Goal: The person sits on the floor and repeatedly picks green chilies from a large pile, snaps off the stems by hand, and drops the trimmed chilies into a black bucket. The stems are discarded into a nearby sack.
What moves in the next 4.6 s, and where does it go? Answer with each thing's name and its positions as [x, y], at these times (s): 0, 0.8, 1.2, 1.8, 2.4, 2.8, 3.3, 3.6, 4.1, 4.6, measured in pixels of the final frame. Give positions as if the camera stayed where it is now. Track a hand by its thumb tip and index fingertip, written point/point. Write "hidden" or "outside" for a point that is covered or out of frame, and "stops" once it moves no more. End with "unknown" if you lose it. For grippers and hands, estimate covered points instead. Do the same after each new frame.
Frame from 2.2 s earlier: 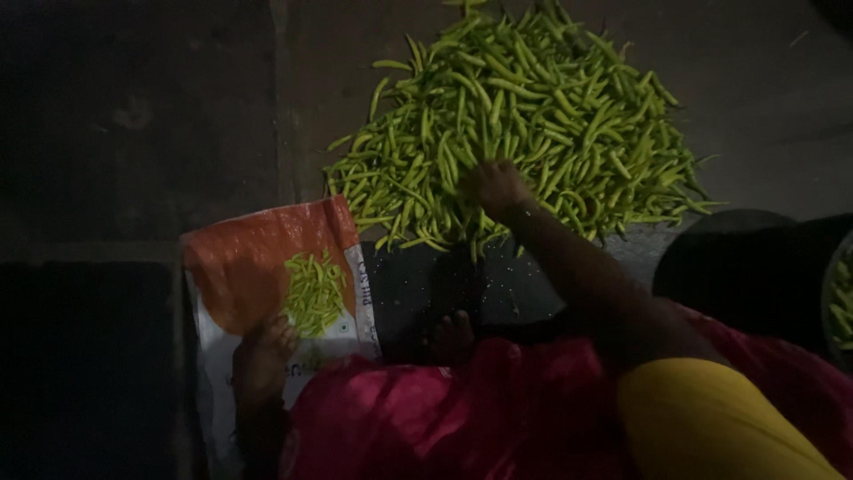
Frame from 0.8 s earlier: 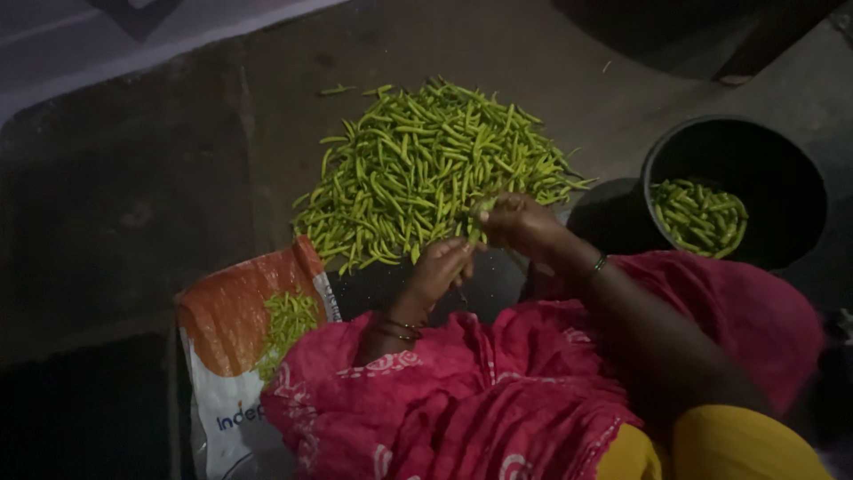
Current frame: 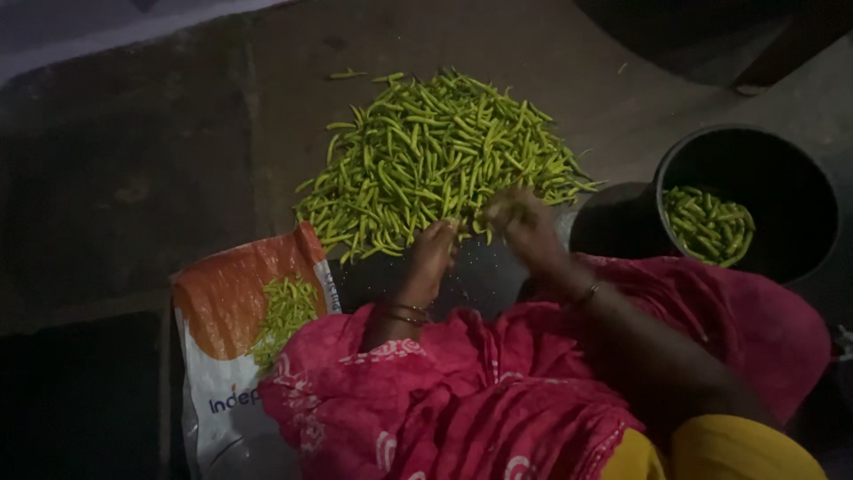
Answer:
small bunch of green chilies: [490, 216] [492, 211] [496, 211] [504, 212] [491, 209] [481, 216] [512, 209] hidden hidden hidden
left hand: [454, 226]/[461, 225] [463, 235]/[468, 243] [443, 236]/[443, 240] [465, 236]/[479, 240] [468, 237]/[467, 237] [460, 235]/[458, 240] [462, 240]/[461, 231] [436, 242]/[435, 226] [421, 269]/[419, 250] [419, 276]/[418, 260]
right hand: [495, 209]/[489, 206] [491, 215]/[492, 213] [688, 112]/[665, 119] [507, 193]/[499, 182] [491, 218]/[496, 193] [494, 208]/[495, 198] [517, 208]/[515, 202] [699, 142]/[719, 125] [470, 371]/[438, 356] [461, 351]/[446, 341]

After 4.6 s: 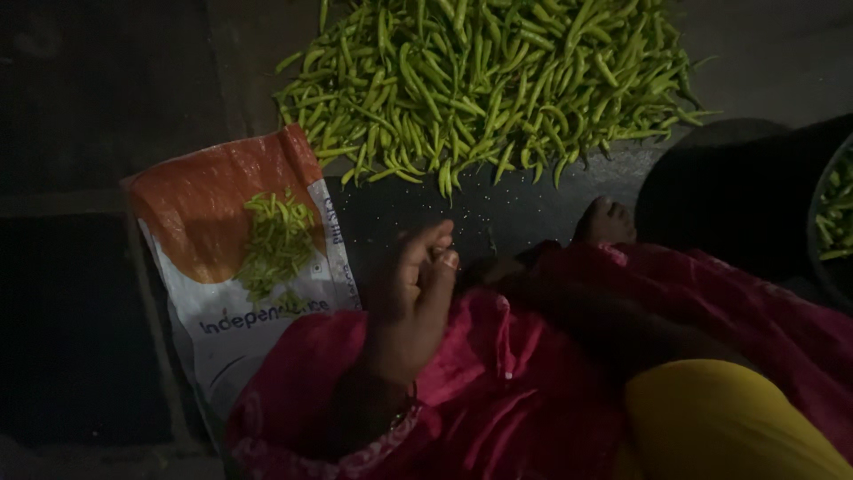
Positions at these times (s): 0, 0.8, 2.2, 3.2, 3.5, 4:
small bunch of green chilies: hidden [454, 145] [427, 162] hidden hidden hidden
left hand: [451, 258]/[450, 228] [428, 162]/[439, 150] [407, 148]/[418, 155] [389, 144]/[389, 120] [405, 154]/[405, 133] [399, 168]/[409, 153]
right hand: [471, 281]/[455, 267] [473, 127]/[470, 126] [426, 157]/[426, 147] [817, 22]/outside [455, 182]/[443, 152] [448, 176]/[447, 161]

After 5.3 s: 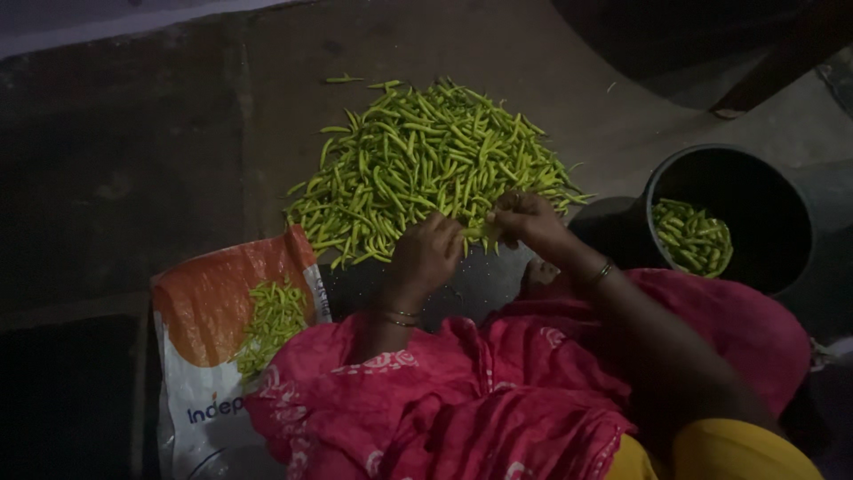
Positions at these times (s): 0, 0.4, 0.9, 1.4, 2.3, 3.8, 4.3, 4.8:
small bunch of green chilies: [490, 223] [536, 198] [525, 209] [489, 226] [544, 193] [471, 232] hidden hidden
left hand: [460, 235]/[456, 231] [441, 217]/[435, 222] [457, 224]/[462, 230] [474, 242]/[476, 248] [458, 229]/[466, 228] [462, 232]/[459, 237] [415, 209]/[426, 209] [411, 225]/[418, 230]
right hand: [492, 214]/[496, 219] [537, 185]/[538, 182] [539, 208]/[532, 204] [493, 222]/[493, 222] [557, 193]/[551, 187] [478, 233]/[480, 228] [608, 166]/[606, 174] [487, 225]/[491, 213]

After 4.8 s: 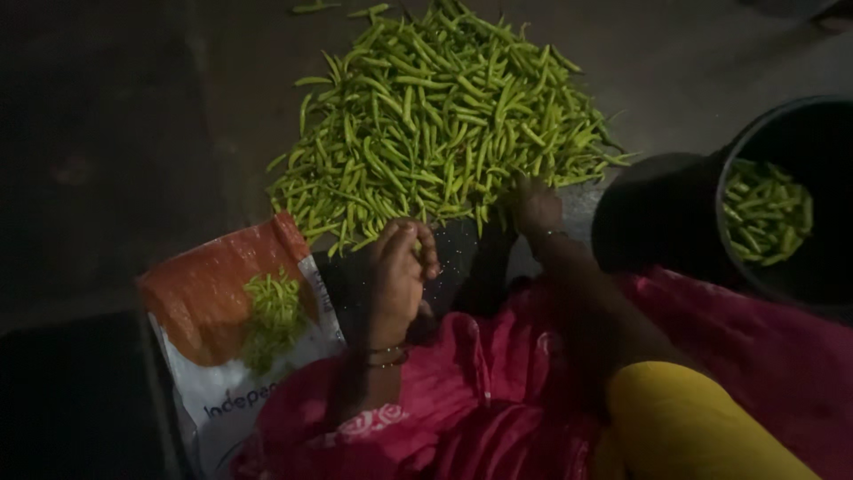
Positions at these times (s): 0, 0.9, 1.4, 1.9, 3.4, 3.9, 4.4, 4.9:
small bunch of green chilies: hidden [467, 169] [474, 215] [471, 211] [473, 200] [768, 114] hidden hidden
left hand: [409, 227]/[419, 232] [427, 195]/[435, 193] [436, 195]/[441, 201] [444, 206]/[455, 204] [459, 213]/[465, 221] [411, 210]/[425, 205] [427, 231]/[433, 226] [407, 214]/[393, 196]
right hand: [505, 192]/[510, 176] [469, 185]/[474, 187] [494, 197]/[477, 204] [480, 217]/[478, 223] [474, 210]/[478, 207] [708, 112]/[715, 108] [490, 227]/[495, 221] [440, 200]/[450, 197]

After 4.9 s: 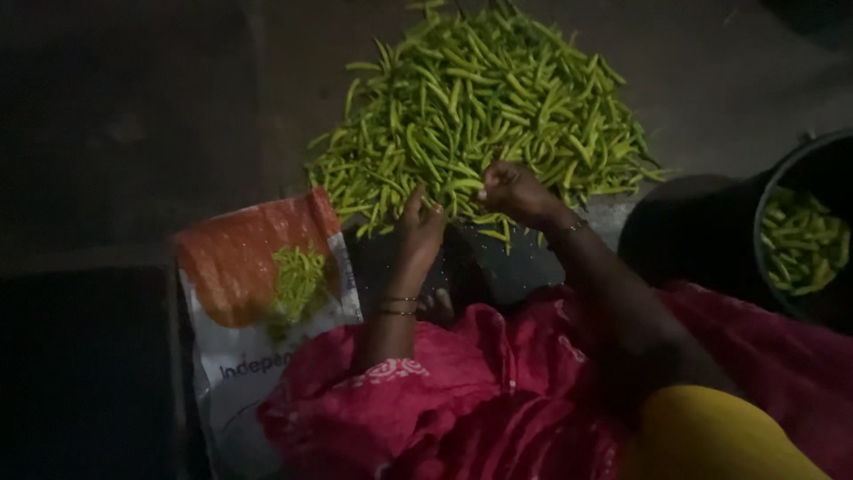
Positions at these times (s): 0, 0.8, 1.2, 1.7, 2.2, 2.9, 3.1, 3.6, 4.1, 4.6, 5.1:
small bunch of green chilies: [471, 185] [469, 181] [486, 175] [502, 162] hidden hidden hidden hidden hidden hidden hidden
small bunch of green chilies: hidden hidden hidden hidden hidden hidden [511, 205] [469, 201] [484, 204] [528, 186] [700, 96]
left hand: [442, 202]/[429, 183] [447, 187]/[448, 190] [463, 201]/[463, 194] [436, 187]/[444, 195] [442, 191]/[448, 194] [439, 215]/[447, 218] [441, 213]/[447, 217] [452, 188]/[452, 199] [469, 189]/[466, 200] [503, 202]/[500, 207] [495, 198]/[499, 184]
right hand: [476, 191]/[485, 190] [491, 187]/[492, 184] [494, 167]/[498, 183] [506, 164]/[509, 143] [624, 145]/[628, 129] [496, 237]/[480, 211] [491, 210]/[491, 195] [470, 203]/[469, 212] [495, 217]/[505, 215] [518, 180]/[520, 186] [675, 136]/[683, 130]

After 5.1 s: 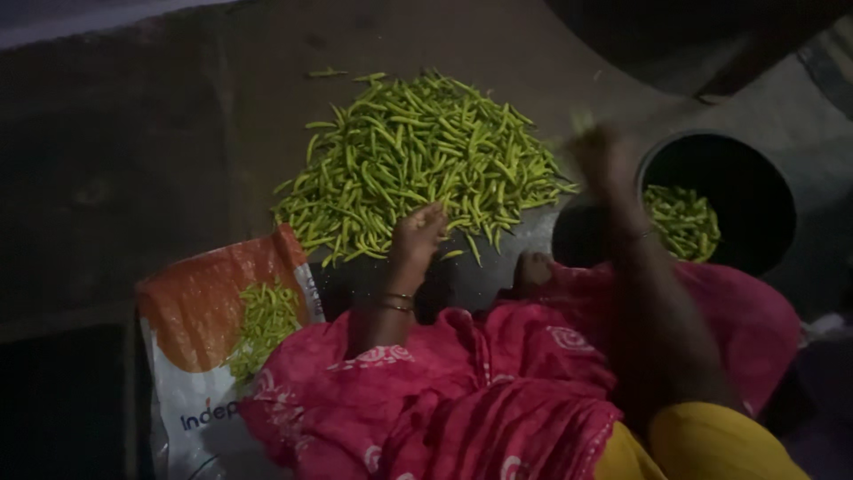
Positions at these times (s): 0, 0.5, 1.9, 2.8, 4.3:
small bunch of green chilies: [582, 124] [491, 210] hidden hidden hidden
small bunch of green chilies: hidden hidden hidden [395, 245] [422, 207]
left hand: [442, 216]/[444, 206] [451, 208]/[457, 201] [392, 223]/[403, 229] [386, 254]/[385, 249] [402, 230]/[410, 237]
right hand: [572, 154]/[577, 150] [499, 207]/[500, 202] [432, 269]/[436, 265] [405, 254]/[404, 246] [421, 201]/[424, 198]

